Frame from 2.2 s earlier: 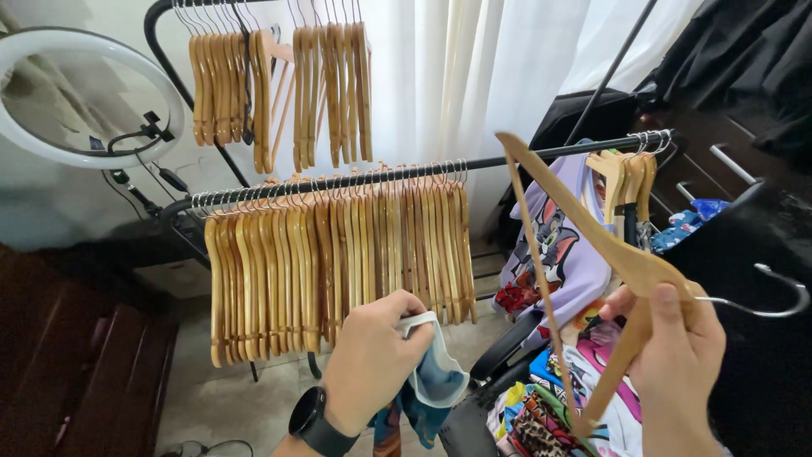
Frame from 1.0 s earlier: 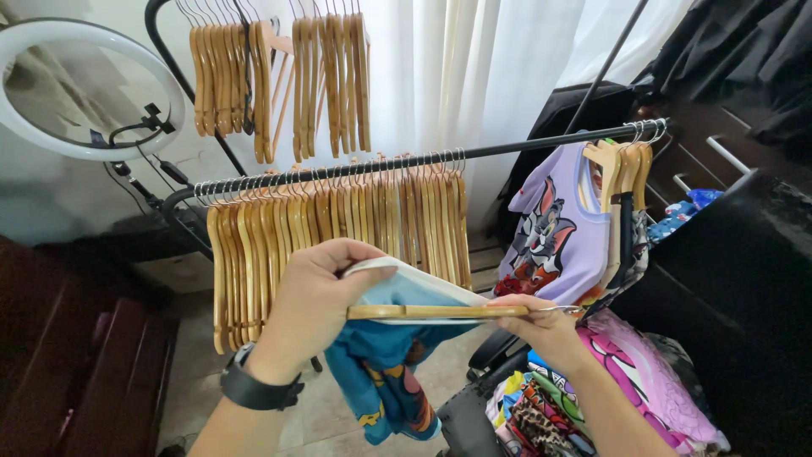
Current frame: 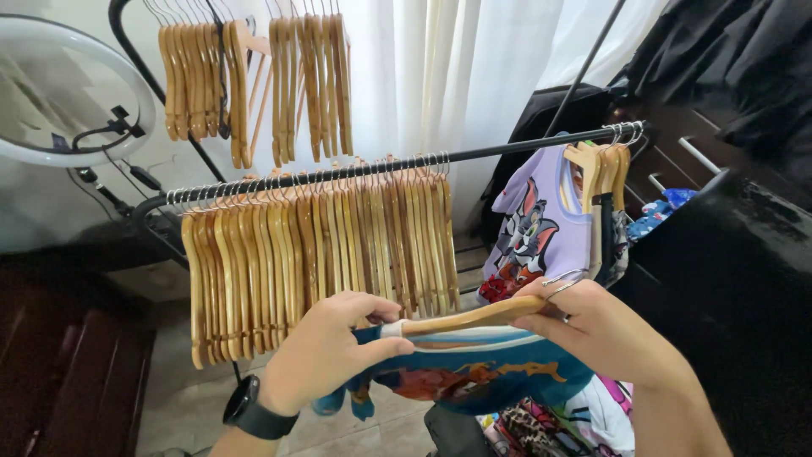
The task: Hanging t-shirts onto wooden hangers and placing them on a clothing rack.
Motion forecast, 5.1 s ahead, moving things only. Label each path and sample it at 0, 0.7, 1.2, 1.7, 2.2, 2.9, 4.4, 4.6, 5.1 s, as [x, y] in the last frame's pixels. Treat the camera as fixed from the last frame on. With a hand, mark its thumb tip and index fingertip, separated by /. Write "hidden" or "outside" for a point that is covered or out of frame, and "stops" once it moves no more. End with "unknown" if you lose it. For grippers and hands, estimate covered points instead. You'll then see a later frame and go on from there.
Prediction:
teal Jerry cartoon t-shirt: [463, 374] [471, 361] [467, 346] [476, 345] [518, 349] [559, 279] [504, 261] [516, 253] [527, 251]
wooden hanger: [501, 311] [517, 288] [496, 255] [505, 250] [545, 255] [601, 148] [564, 166] stops
left hand: [405, 344]/[397, 311] [413, 328]/[408, 302] [381, 303]/[374, 287] [385, 297]/[377, 280] [418, 303]/[413, 285] [482, 420]/[468, 366] [466, 436]/[474, 418] [464, 440]/[474, 428] [469, 442]/[475, 434]
right hand: [522, 325]/[509, 308] [522, 303]/[518, 279] [572, 311]/[576, 298] [579, 304]/[583, 290] [639, 320]/[634, 296] [624, 220]/[645, 211] [501, 253]/[495, 242] [535, 271]/[517, 279] [508, 289]/[506, 293]

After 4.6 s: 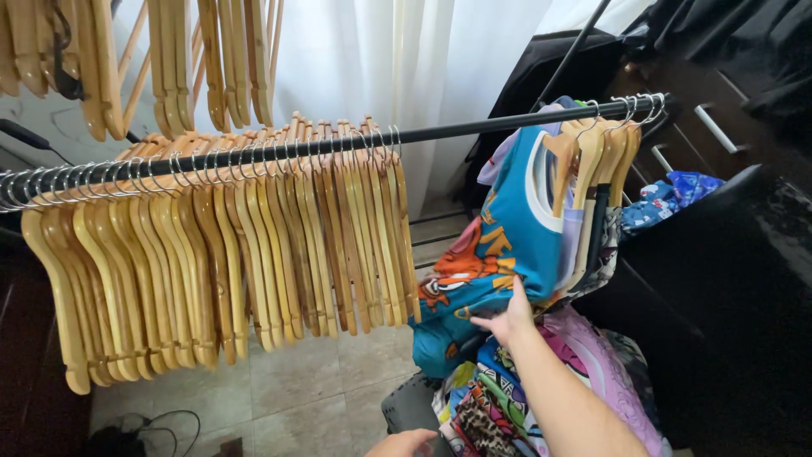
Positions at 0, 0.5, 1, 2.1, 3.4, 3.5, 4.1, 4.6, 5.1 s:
teal Jerry cartoon t-shirt: [492, 254] [506, 249] [516, 237] [507, 244] [500, 248] stops
pink Lotso t-shirt: [603, 368] [603, 368] [603, 368] [603, 368] [458, 410] [408, 452] outside outside outside
left hand: [421, 449]/[433, 434] [428, 444]/[435, 434] outside/[418, 436] [442, 454]/[434, 429] outside/[504, 433] outside/[434, 415] outside/[202, 424] outside [155, 437]/[185, 413]
right hand: [513, 273]/[492, 277] [481, 288]/[480, 288] [519, 236]/[497, 224] [527, 295]/[522, 287] outside outside outside outside outside/[442, 430]

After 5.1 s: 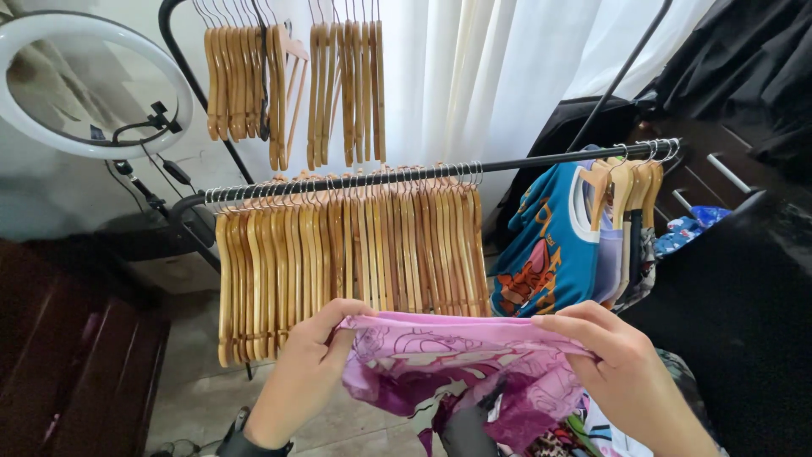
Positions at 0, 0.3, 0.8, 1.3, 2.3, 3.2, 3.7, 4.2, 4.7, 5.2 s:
pink Lotso t-shirt: [457, 371] [472, 380] [472, 371] [441, 356] [439, 358] [459, 348] [515, 367] [533, 363] [522, 356] [563, 364]
wooden hanger: [481, 251] [481, 251] [481, 251] [474, 245] [667, 306] [564, 344] [584, 315] [575, 310] [576, 272] [619, 292]
left hand: [351, 330]/[368, 317] [377, 356]/[382, 354] [386, 324]/[385, 318] [455, 343]/[446, 337] [438, 299]/[436, 300] [397, 280]/[395, 275] [448, 321]/[437, 302] [461, 324]/[465, 313] [443, 304]/[432, 288] [454, 310]/[452, 282]
right hand: [565, 354]/[540, 323] [564, 354]/[556, 344] [548, 381]/[543, 359] [472, 235]/[472, 230] [702, 326]/[654, 311] [564, 354]/[548, 334] [587, 330]/[575, 314] [575, 321]/[565, 303] [604, 343]/[601, 310] [670, 387]/[667, 368]

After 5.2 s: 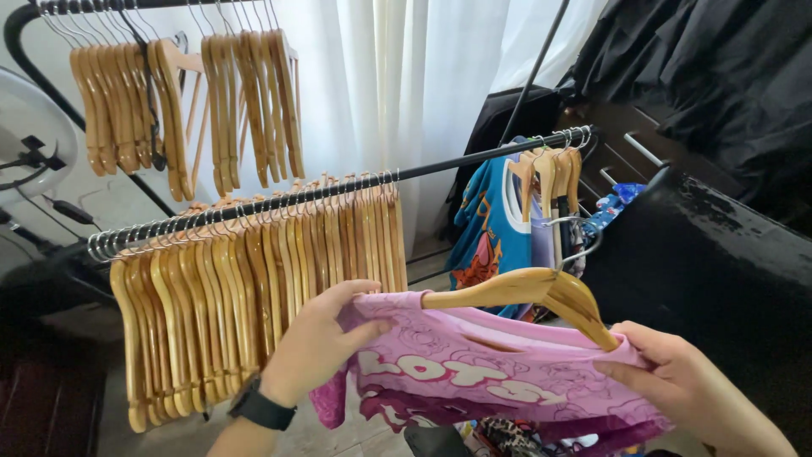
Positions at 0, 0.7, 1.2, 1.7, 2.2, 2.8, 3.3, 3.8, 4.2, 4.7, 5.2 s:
pink Lotso t-shirt: [488, 374] [507, 316] [467, 269] [481, 251] stops
white graphic t-shirt: [571, 339] [571, 339] [571, 339] [571, 339] [571, 339] [571, 339] [571, 339] [579, 353] [490, 368] [378, 438] outside
wooden hanger: [539, 288] [529, 196] [516, 171] stops
left hand: [382, 331]/[378, 300] [460, 425]/[437, 376] [454, 426]/[433, 388] [443, 433]/[453, 417] outside/[447, 453] [454, 445]/[443, 426] [471, 444]/[460, 420] [469, 456]/[458, 431] [470, 412]/[478, 398] outside/[401, 432] outside/[322, 423]
right hand: [599, 370]/[596, 351] [536, 260]/[526, 254] [502, 225]/[508, 225] [492, 276]/[498, 261] [446, 275]/[432, 283] [511, 280]/[502, 281] [560, 374]/[584, 352] [595, 375]/[603, 381] [511, 414]/[512, 407] [423, 448]/[414, 400] [393, 447]/[403, 435]

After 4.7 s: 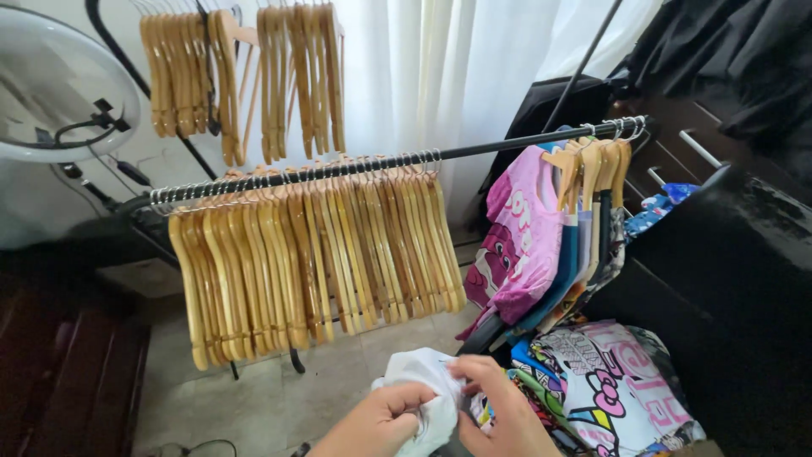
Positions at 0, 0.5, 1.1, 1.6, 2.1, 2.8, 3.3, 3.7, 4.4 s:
white graphic t-shirt: [422, 394] [389, 418] [385, 409] [376, 383] [369, 367] [373, 380] [363, 366] [372, 359] [392, 342]
wooden hanger: [449, 241] [449, 241] [449, 241] [449, 241] [449, 241] [449, 241] [437, 239] [468, 206] [578, 287]
left hand: [411, 419]/[436, 399] [359, 411]/[368, 377] [359, 389]/[332, 370] [343, 351]/[342, 346] [312, 313]/[302, 298] [370, 357]/[369, 337] [372, 333]/[370, 322] [366, 328]/[361, 319] [387, 303]/[378, 298]
right hand: [458, 413]/[453, 367] [434, 406]/[443, 396] [466, 403]/[472, 380] [470, 429]/[488, 400] [487, 394]/[489, 375] [458, 274]/[459, 268] [437, 242]/[436, 238] [469, 234]/[466, 225] [606, 299]/[575, 286]

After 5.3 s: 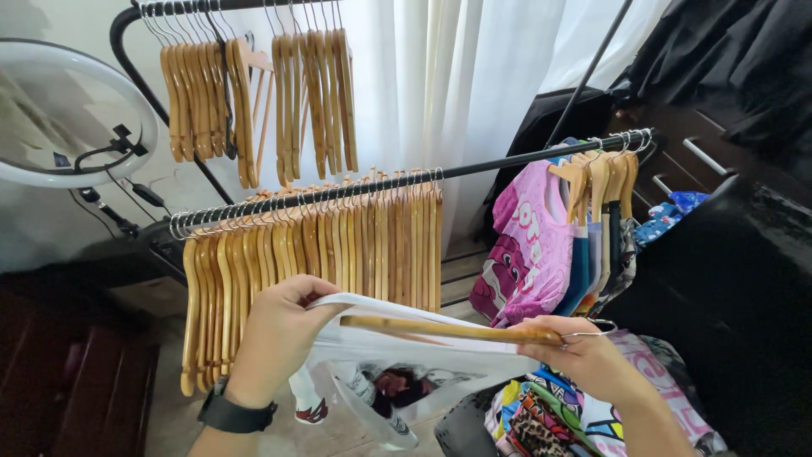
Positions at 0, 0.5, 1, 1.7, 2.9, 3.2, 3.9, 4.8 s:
white graphic t-shirt: [406, 368] [440, 369] [469, 377] [490, 387] [458, 378] [476, 381] [569, 391] [493, 272]
wooden hanger: [507, 335] [520, 345] [547, 305] [564, 312] [476, 289] [500, 295] [566, 290] [556, 182]
left hand: [340, 304]/[339, 296] [395, 319]/[379, 318] [375, 365]/[371, 325] [369, 321]/[376, 310] [365, 331]/[356, 333] [363, 332]/[362, 318] [409, 443]/[403, 412] [408, 436]/[419, 429]
right hand: [525, 346]/[514, 332] [522, 353]/[511, 329] [555, 325]/[544, 308] [578, 330]/[560, 303] [549, 335]/[548, 324] [572, 336]/[571, 326] [632, 343]/[640, 347] [533, 239]/[540, 239]

